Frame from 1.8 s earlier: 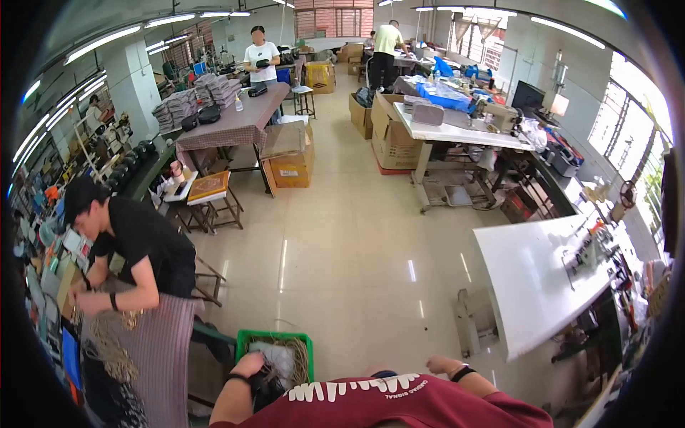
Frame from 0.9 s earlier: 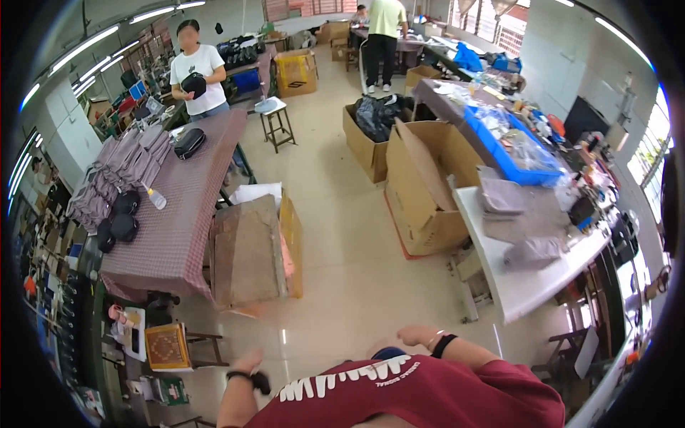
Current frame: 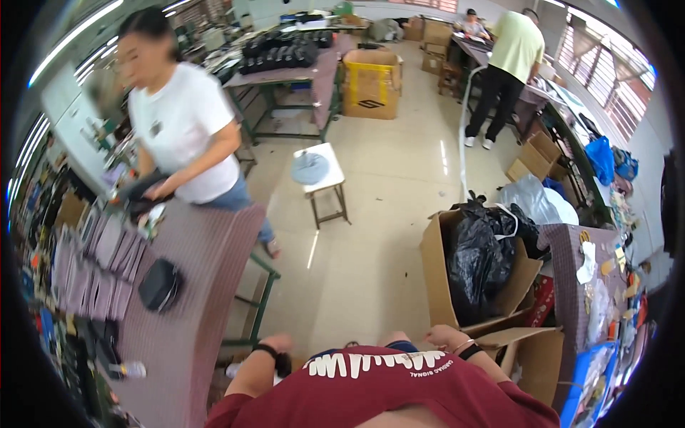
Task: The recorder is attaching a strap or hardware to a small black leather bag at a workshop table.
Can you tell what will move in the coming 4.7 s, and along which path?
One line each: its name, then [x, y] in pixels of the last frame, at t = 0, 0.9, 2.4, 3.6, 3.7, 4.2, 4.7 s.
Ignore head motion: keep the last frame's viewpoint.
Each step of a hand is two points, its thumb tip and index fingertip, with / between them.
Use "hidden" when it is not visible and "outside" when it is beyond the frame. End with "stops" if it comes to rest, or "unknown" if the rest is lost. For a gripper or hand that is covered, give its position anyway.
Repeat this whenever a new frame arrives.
left hand: [289, 352]/[287, 352] [360, 132]/[358, 138] [448, 49]/[452, 52] [474, 63]/[478, 65] stops
right hand: [427, 340]/[425, 340] [446, 151]/[446, 155] [460, 78]/[459, 80] [473, 67]/[474, 68] stops

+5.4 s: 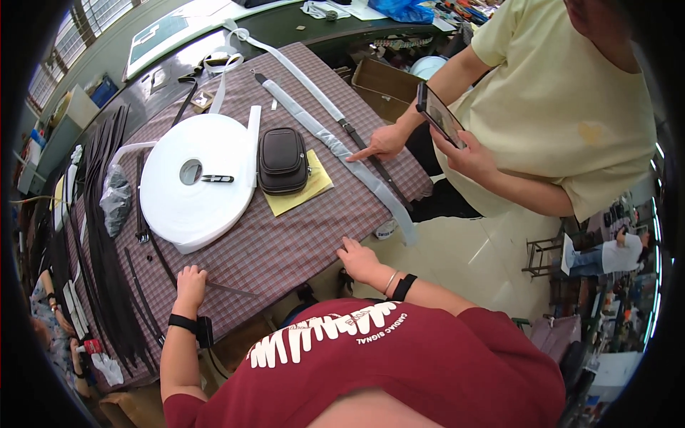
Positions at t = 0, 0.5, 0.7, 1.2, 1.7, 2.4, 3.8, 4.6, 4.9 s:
left hand: [204, 279]/[204, 278] [244, 307]/[232, 298] [245, 308]/[233, 298] [244, 309]/[236, 297] [244, 270]/[236, 270] [269, 201]/[260, 184] [303, 188]/[304, 164] [308, 258]/[299, 239] [302, 266]/[295, 250]
right hand: [346, 261]/[345, 253] [349, 260]/[346, 252] [350, 261]/[347, 252] [359, 230]/[359, 223] [393, 204]/[393, 196] [371, 176]/[372, 171] [328, 178]/[324, 176] [391, 196]/[390, 198] [384, 201]/[386, 193]

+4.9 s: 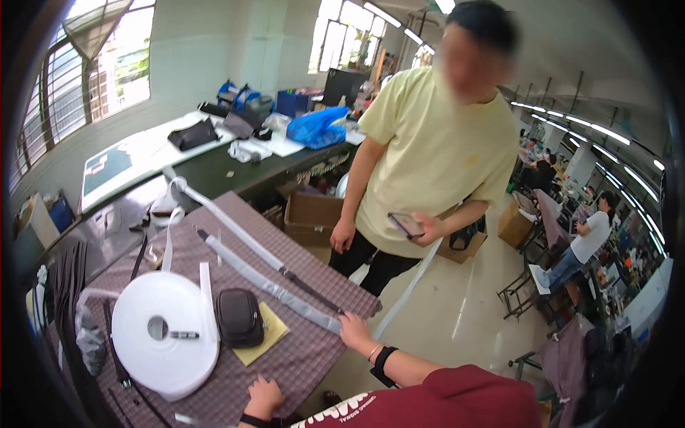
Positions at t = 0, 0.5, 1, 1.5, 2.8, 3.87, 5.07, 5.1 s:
small black leather bag: [240, 318] [242, 312] [258, 324] [257, 329] [302, 336] [277, 333] [282, 332] [283, 332]
yellow notepad: [264, 336] [264, 337] [276, 308] [260, 336] stops
dark buckled strap partly wrapped in white: [287, 273] [287, 273] [287, 273] [289, 269] [306, 258] [296, 275] stops
left hand: [283, 397]/[272, 384] [237, 346]/[221, 333] [260, 361]/[244, 348] [336, 321]/[337, 306] [305, 310]/[304, 314] [269, 319]/[270, 317] [287, 328]/[286, 328] [289, 329]/[288, 329]
right hand: [342, 325]/[341, 318] [275, 326]/[275, 316] [299, 328]/[297, 324] [355, 323]/[357, 312] [322, 310]/[321, 305] [353, 317]/[356, 316] [295, 367]/[297, 331] [294, 366]/[300, 329]

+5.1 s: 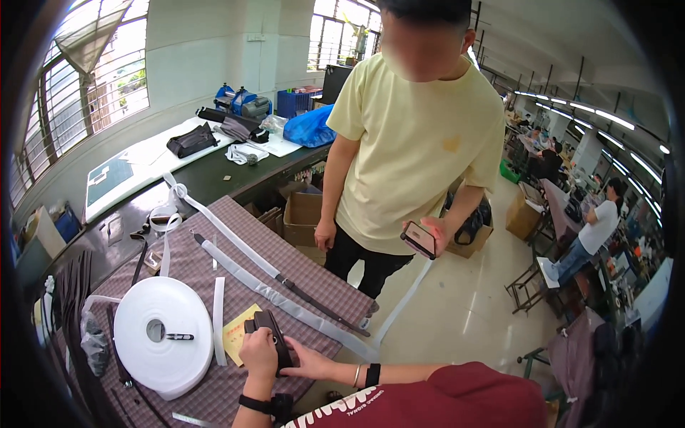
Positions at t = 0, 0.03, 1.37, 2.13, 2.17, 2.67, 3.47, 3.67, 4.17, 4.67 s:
small black leather bag: [271, 339] [272, 339] [274, 338] [274, 341] [278, 340] [278, 341] [284, 340] [298, 374] [297, 374] [287, 354]
left hand: [271, 335]/[270, 335] [273, 336]/[272, 336] [246, 350]/[261, 340] [248, 353]/[263, 344] [248, 353]/[264, 344] [253, 354]/[262, 349] [287, 385]/[288, 383] [277, 380]/[265, 361] [273, 363]/[269, 349] [247, 349]/[257, 342]
right hand: [281, 373]/[285, 337] [281, 372]/[288, 335] [296, 339]/[300, 323] [295, 341]/[299, 329] [295, 341]/[300, 329] [300, 340]/[302, 324] [301, 343]/[303, 321] [308, 363]/[292, 340] [299, 340]/[294, 323] [302, 340]/[307, 324]

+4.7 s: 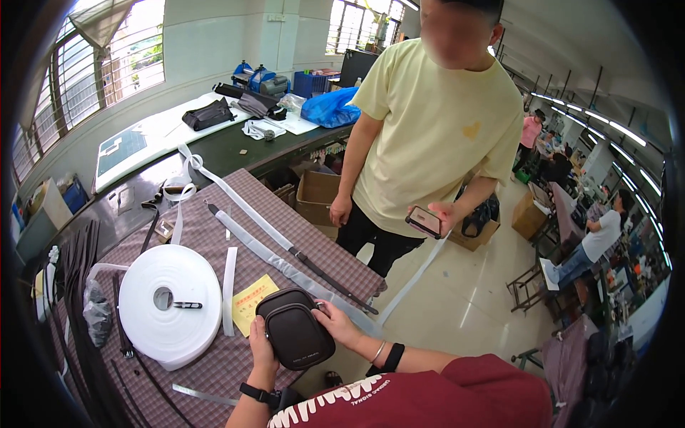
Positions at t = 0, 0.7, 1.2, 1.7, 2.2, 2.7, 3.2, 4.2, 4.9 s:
small black leather bag: [295, 327] [309, 321] [305, 332] [302, 341] [295, 336] [291, 339] stops
left hand: [258, 319]/[267, 313] [260, 323]/[263, 314] [259, 325]/[270, 319] [260, 329]/[270, 321] [265, 326]/[259, 324] [245, 323]/[265, 319] [246, 332]/[262, 330] [291, 348]/[262, 336] [283, 347]/[268, 340]
right hand: [312, 312]/[317, 297] [332, 301]/[325, 291] [323, 313]/[318, 297] [318, 322]/[318, 303] [317, 318]/[310, 306] [313, 320]/[306, 311] [308, 314]/[304, 311] [299, 337]/[303, 315] [307, 328]/[309, 317]

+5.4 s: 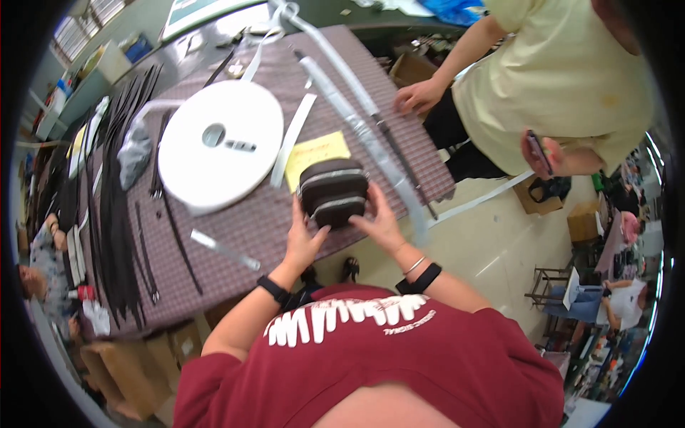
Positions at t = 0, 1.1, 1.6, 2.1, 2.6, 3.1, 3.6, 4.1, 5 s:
small black leather bag: [333, 193] [339, 201] [353, 204] stops
left hand: [323, 232]/[291, 200] [328, 221]/[307, 191] [340, 208]/[330, 206] [320, 235]/[315, 227] [310, 269]/[307, 258] [307, 283]/[303, 267] [305, 278]/[301, 262] [301, 282]/[298, 265] [306, 347]/[299, 331]
right hand: [348, 222]/[366, 186] [351, 216]/[371, 187] [368, 206]/[376, 192] [381, 220]/[394, 198] [413, 213]/[420, 198] [386, 199]/[388, 184] [384, 202]/[391, 184] [374, 223]/[375, 206] [365, 329]/[362, 318]

